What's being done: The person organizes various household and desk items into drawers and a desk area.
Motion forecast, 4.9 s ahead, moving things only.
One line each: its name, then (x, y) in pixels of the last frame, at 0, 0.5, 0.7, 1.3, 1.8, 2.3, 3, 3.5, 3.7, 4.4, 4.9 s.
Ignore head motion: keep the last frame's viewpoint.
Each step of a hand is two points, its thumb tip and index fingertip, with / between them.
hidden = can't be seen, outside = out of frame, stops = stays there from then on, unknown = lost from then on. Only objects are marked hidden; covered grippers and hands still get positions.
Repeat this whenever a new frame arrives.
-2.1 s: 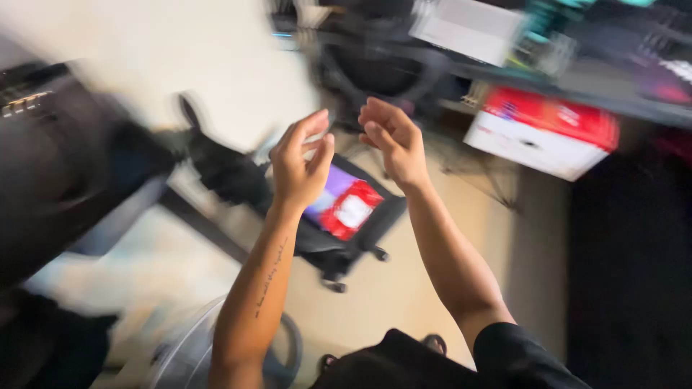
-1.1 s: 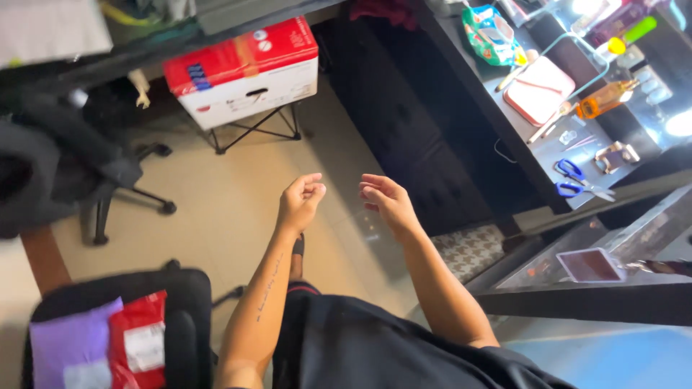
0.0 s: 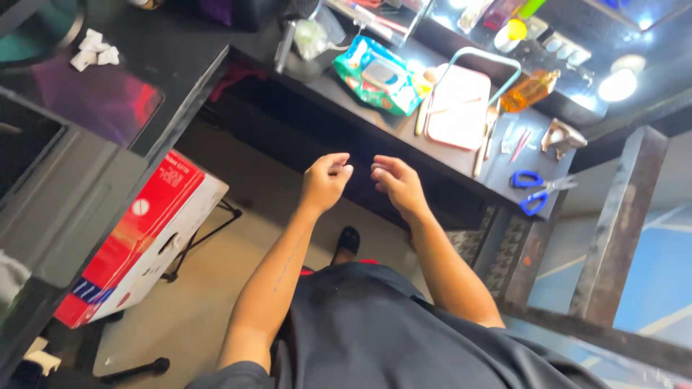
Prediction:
teal wet wipes pack: (378, 76) (380, 68) (380, 68) (373, 62) (374, 72) (369, 87) (321, 155) (280, 183) (296, 178) (329, 154) (326, 157)
left hand: (348, 166)/(346, 154) (348, 87)/(362, 64) (346, 87)/(360, 65) (363, 59)/(363, 53) (362, 72)/(368, 61) (355, 98)/(363, 75) (290, 131)/(300, 146) (252, 140)/(266, 154) (265, 138)/(271, 157) (297, 144)/(302, 138) (298, 157)/(298, 139)
right hand: (377, 171)/(376, 158) (364, 97)/(369, 64) (358, 95)/(372, 62) (386, 60)/(391, 50) (373, 85)/(376, 71) (373, 119)/(370, 90) (335, 178)/(325, 158) (305, 183)/(305, 185) (324, 175)/(325, 171) (352, 163)/(364, 151) (337, 178)/(349, 162)

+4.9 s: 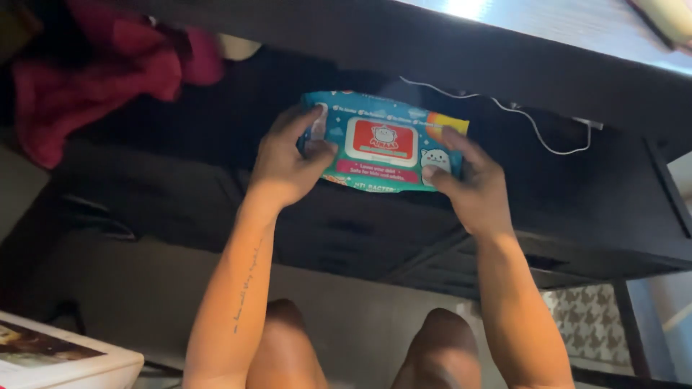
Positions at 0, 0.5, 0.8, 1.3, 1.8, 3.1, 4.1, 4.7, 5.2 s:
teal wet wipes pack: (382, 143) (374, 163) (372, 196) (338, 166) (329, 137) (323, 101) (356, 162) (343, 221) (343, 221)
white charger with cable: hidden hidden hidden hidden hidden hidden (510, 173) (429, 291) (337, 300)
left hand: (330, 148)/(319, 108) (332, 165)/(317, 114) (335, 195)/(329, 162) (317, 153)/(297, 126) (304, 142)/(310, 116) outside (375, 190)/(386, 155) (425, 292)/(439, 284) (358, 335)/(361, 300)
right hand: (428, 170)/(443, 132) (404, 209)/(423, 150) (401, 229)/(424, 182) (371, 190)/(383, 157) (360, 156)/(368, 127) (384, 104)/(387, 86) (512, 184)/(513, 157) (434, 293)/(446, 253) (378, 388)/(381, 315)

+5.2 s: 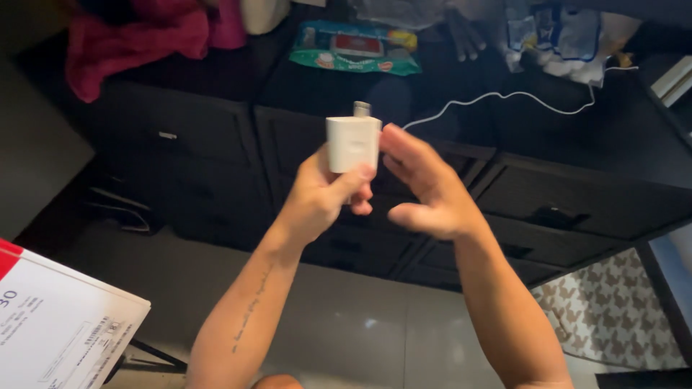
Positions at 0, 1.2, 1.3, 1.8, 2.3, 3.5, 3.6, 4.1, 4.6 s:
white charger with cable: (353, 143) outside outside outside outside outside outside outside outside
left hand: (374, 173)/(376, 152) outside outside outside outside outside outside outside outside
right hand: (395, 206)/(395, 126) outside/(500, 21) outside outside outside outside outside outside outside

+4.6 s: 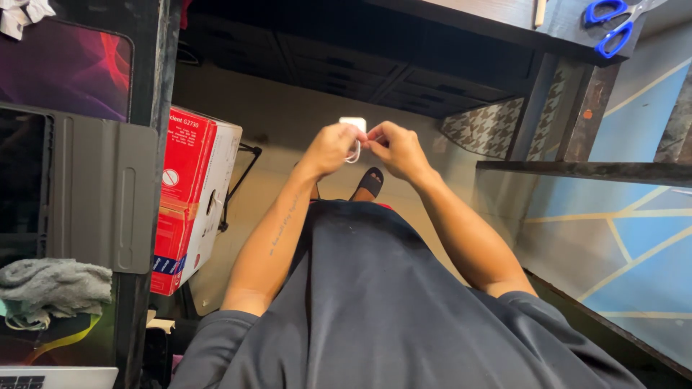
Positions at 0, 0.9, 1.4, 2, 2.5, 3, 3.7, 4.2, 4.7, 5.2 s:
white charger with cable: (353, 128) (343, 103) (347, 116) (346, 105) (354, 101) (391, 122) (302, 50) (300, 47) (304, 82) (315, 90)
black drawer: hidden hidden hidden hidden hidden hidden hidden (336, 56) (335, 82) (332, 94)
left hand: (352, 125)/(364, 137) (338, 104)/(359, 100) (344, 117)/(352, 132) (350, 116)/(367, 118) (350, 107)/(360, 123) (385, 128)/(387, 145) (316, 79)/(313, 90) (274, 55)/(285, 73) (282, 74)/(293, 84) (299, 76)/(310, 85)
right hand: (368, 142)/(371, 135) (360, 153)/(357, 140) (378, 132)/(382, 132) (364, 136)/(358, 130) (388, 152)/(383, 143) (390, 118)/(396, 111) (340, 86)/(341, 82) (346, 59)/(341, 57) (324, 102)/(323, 98) (333, 104)/(318, 109)

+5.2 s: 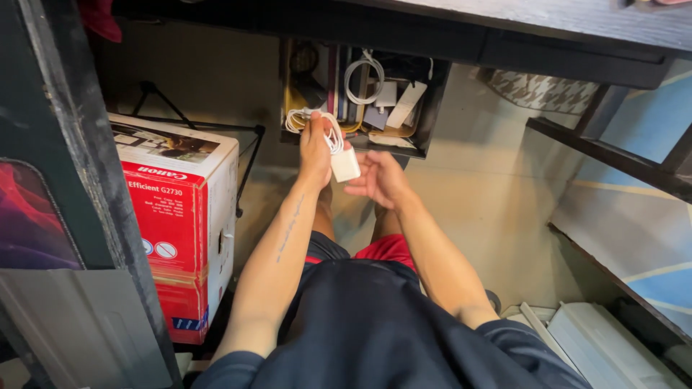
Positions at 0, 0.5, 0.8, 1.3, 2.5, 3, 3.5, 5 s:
white charger with cable: (344, 163) (398, 119) (398, 118) (394, 123) hidden (382, 134) stops
left hand: (314, 114)/(330, 123) (400, 97)/(391, 101) (395, 107)/(385, 105) (383, 119)/(378, 111) (206, 117)/(193, 88) unknown
right hand: (367, 154)/(345, 156) (391, 140)/(389, 135) (399, 127)/(409, 106) (397, 130)/(394, 112) (326, 131)/(333, 99) unknown

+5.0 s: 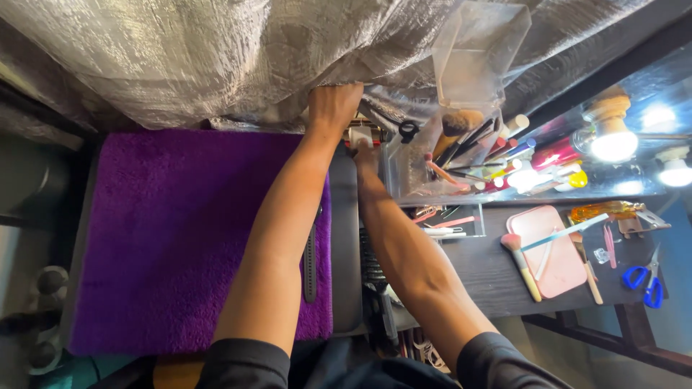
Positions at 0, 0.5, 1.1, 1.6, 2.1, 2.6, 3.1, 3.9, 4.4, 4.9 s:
white charger with cable: (361, 137) (365, 167) (502, 321) outside outside (530, 377) (468, 378) outside outside (472, 388)
left hand: (347, 83)/(348, 80) (376, 128)/(361, 130) (432, 333)/(415, 314) (414, 323)/(385, 302) (418, 328)/(387, 303) outside/(511, 372) outside outside outside (445, 367)/(463, 380)
right hand: (364, 136)/(362, 145) (364, 181)/(361, 186) (517, 344)/(492, 313) outside outside outside/(531, 387) outside outside outside outside

